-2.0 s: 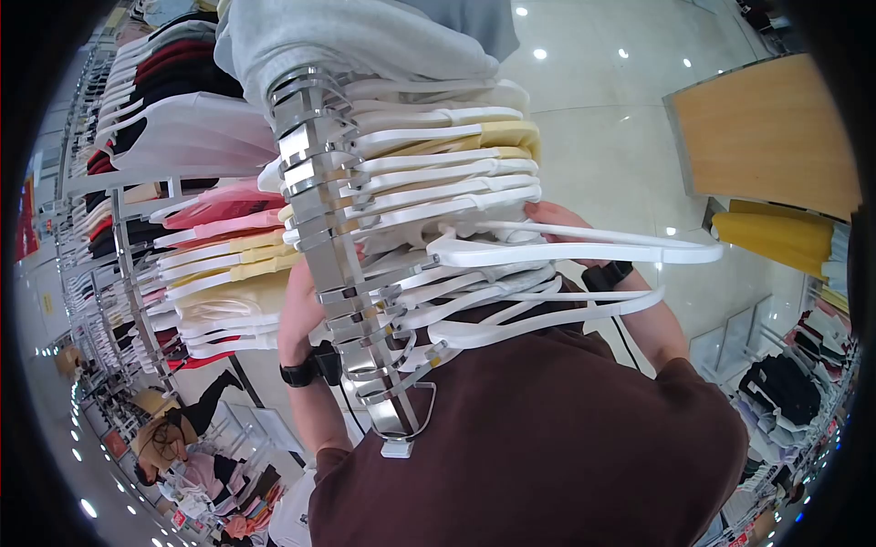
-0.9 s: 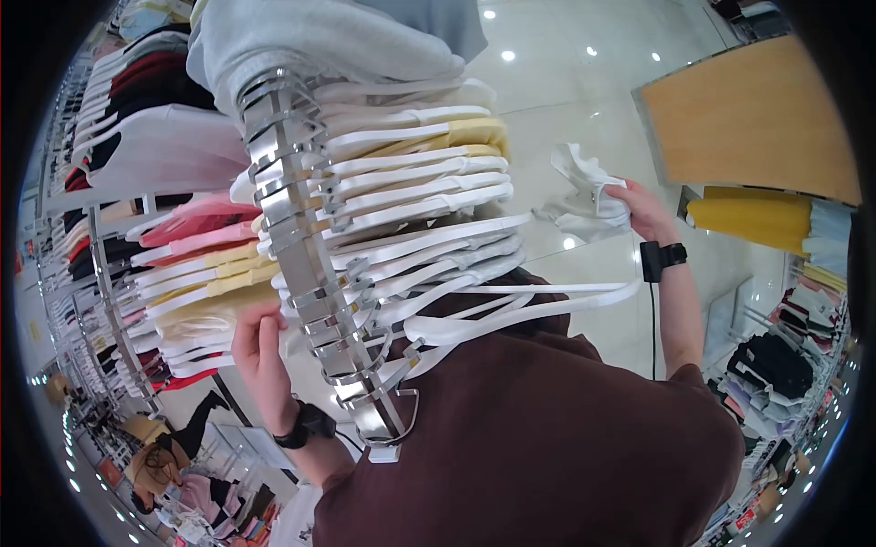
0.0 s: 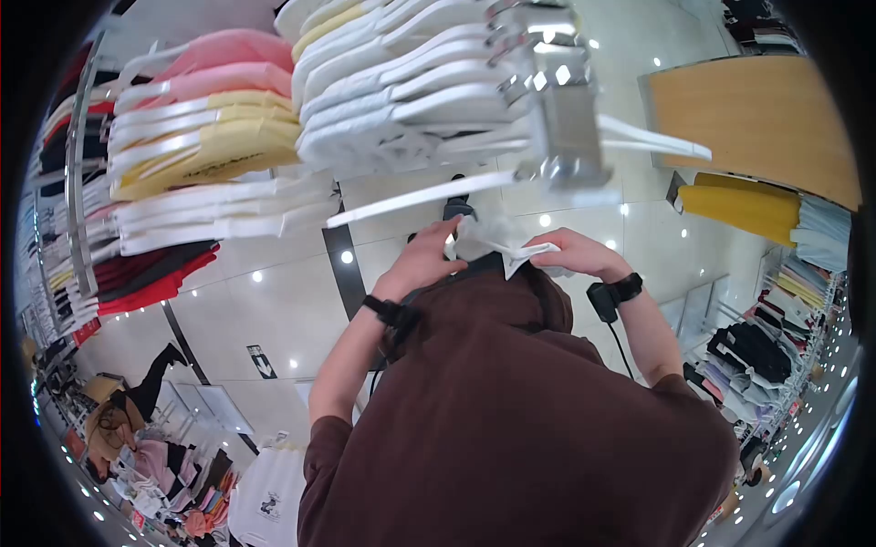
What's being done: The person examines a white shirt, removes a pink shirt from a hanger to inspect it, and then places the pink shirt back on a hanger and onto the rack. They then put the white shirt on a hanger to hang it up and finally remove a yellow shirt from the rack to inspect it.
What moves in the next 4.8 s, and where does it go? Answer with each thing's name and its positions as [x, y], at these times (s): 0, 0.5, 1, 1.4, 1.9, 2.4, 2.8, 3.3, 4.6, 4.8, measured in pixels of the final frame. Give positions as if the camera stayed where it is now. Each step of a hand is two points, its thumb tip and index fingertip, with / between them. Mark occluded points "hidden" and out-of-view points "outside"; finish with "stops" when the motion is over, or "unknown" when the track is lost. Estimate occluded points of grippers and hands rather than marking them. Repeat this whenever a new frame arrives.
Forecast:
white shirt with small print: [493, 243] [458, 288] [465, 342] [489, 326] [554, 305] [567, 281] [666, 272] [784, 146] outside outside
white plastic hanger: [527, 175] [527, 175] [527, 175] [527, 175] [527, 175] [527, 175] [527, 175] [527, 175] [501, 170] [505, 179]
white plastic hanger: [602, 133] [602, 133] [602, 133] [602, 133] [602, 133] [602, 133] [602, 133] [602, 133] [573, 121] [549, 130]
left hand: [460, 263]/[458, 222] [391, 313]/[397, 301] [350, 416]/[345, 355] [449, 367]/[439, 320] [587, 392]/[580, 341] [598, 355]/[599, 330] [658, 399]/[687, 371] [393, 170]/[399, 142] [470, 164]/[468, 153] [463, 175]/[471, 162]
right hand: [535, 259]/[524, 252] [522, 298]/[521, 289] [629, 311]/[589, 296] [564, 309]/[529, 294] [569, 361]/[551, 318] [565, 380]/[591, 318] [650, 274]/[660, 246] unknown

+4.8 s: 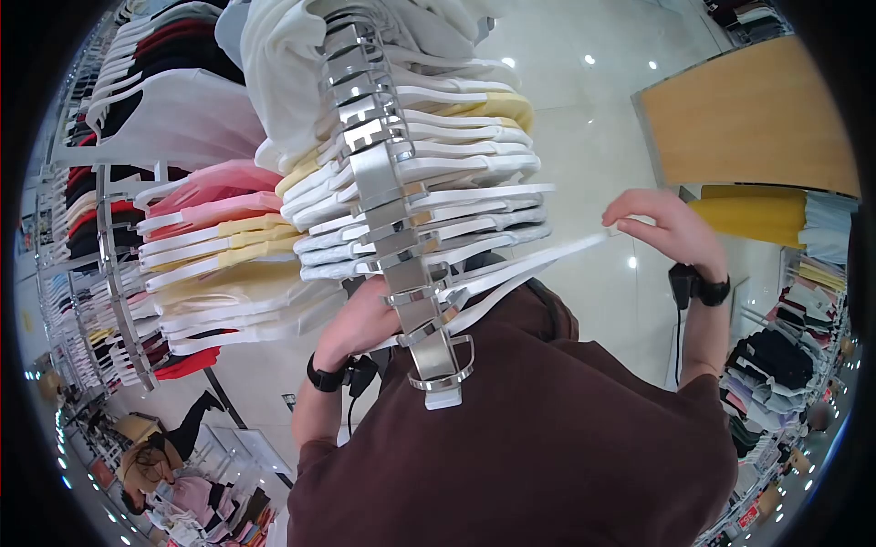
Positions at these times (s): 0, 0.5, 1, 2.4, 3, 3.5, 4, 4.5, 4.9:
pale yellow shirt: [493, 109] [493, 109] [493, 109] [473, 116] [478, 128] [474, 124] [474, 111] [479, 114] [479, 118]
white plastic hanger: [472, 280] [427, 287] stops
left hand: [419, 308]/[429, 290] [314, 298]/[317, 283] [280, 217]/[282, 202] [297, 194]/[301, 188] [323, 178]/[322, 160] [333, 174]/[327, 163] [316, 184]/[313, 169] [277, 205]/[285, 191] [262, 209]/[276, 193]
right hand: [620, 232]/[609, 223] [566, 239]/[553, 230] [525, 144]/[519, 127] [494, 115]/[486, 106] [497, 154]/[491, 136] [502, 120]/[502, 102] [500, 130]/[495, 130] [506, 142]/[503, 139] [497, 158]/[490, 154]

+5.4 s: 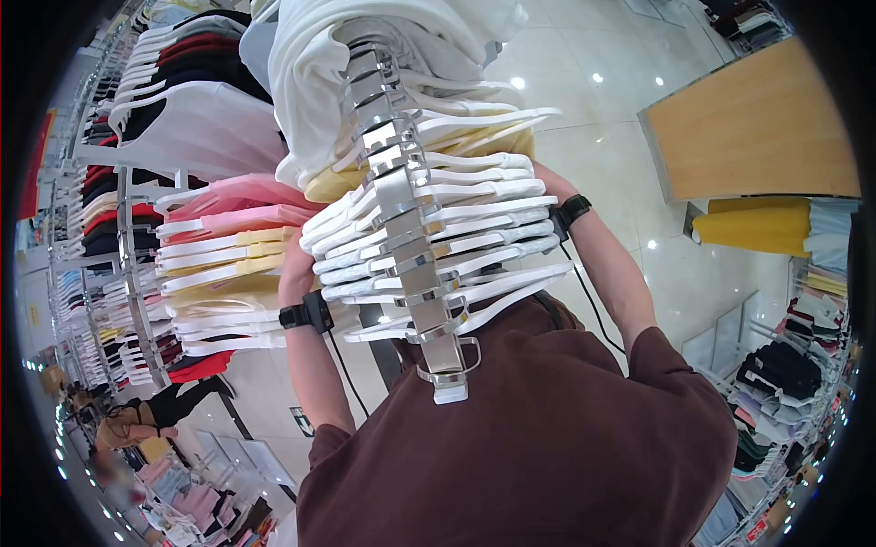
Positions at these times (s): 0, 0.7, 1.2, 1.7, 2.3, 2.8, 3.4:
pale yellow shirt: [486, 144] [575, 216] [601, 248] [527, 319] [455, 377] [410, 373] [424, 401]
left hand: [319, 226]/[328, 217] [335, 284]/[344, 276] [400, 332]/[397, 328] [450, 340]/[438, 316] [392, 397]/[395, 397] [377, 417]/[369, 399] [411, 441]/[409, 412]
right hand: [494, 173]/[481, 166] [577, 210]/[574, 211] [596, 249]/[593, 252] [565, 336]/[564, 336] [525, 385]/[517, 372] [464, 396]/[449, 387] [411, 444]/[396, 426]

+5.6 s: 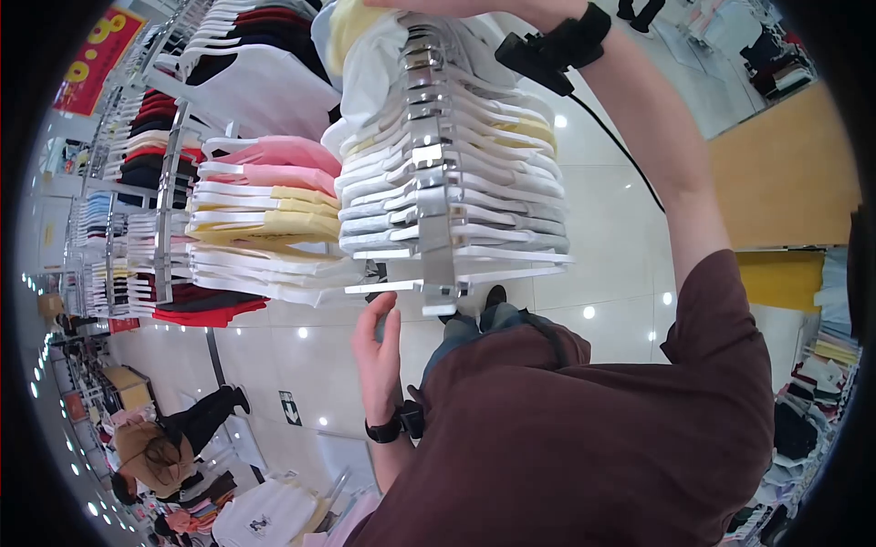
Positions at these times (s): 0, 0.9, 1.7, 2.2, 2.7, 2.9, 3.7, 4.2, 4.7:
pale yellow shirt: [350, 25] [376, 16] stops
white plastic hanger: [431, 282] [435, 281] [435, 283] [438, 263] [448, 266] stops
white plastic hanger: [458, 264] [458, 264] [458, 264] [459, 247] stops
white shirt on a hanger: [500, 98] [500, 94] [499, 96] [499, 96] [499, 96] [499, 96] [361, 115] [359, 131] [376, 137]
left hand: [395, 314]/[390, 297] [390, 287]/[387, 266] [396, 292]/[389, 280] [386, 273]/[369, 251] [396, 287]/[381, 262] [398, 281]/[380, 253] [342, 117]/[342, 110] [351, 150]/[356, 154] [362, 154]/[359, 147]
right hand: [375, 1]/outside [542, 105]/[536, 102] [554, 129]/[559, 106] [525, 246]/[528, 234] [501, 233]/[508, 226] [525, 171]/[523, 159] [529, 111]/[526, 114] [495, 117]/[499, 109] [526, 123]/[530, 106]

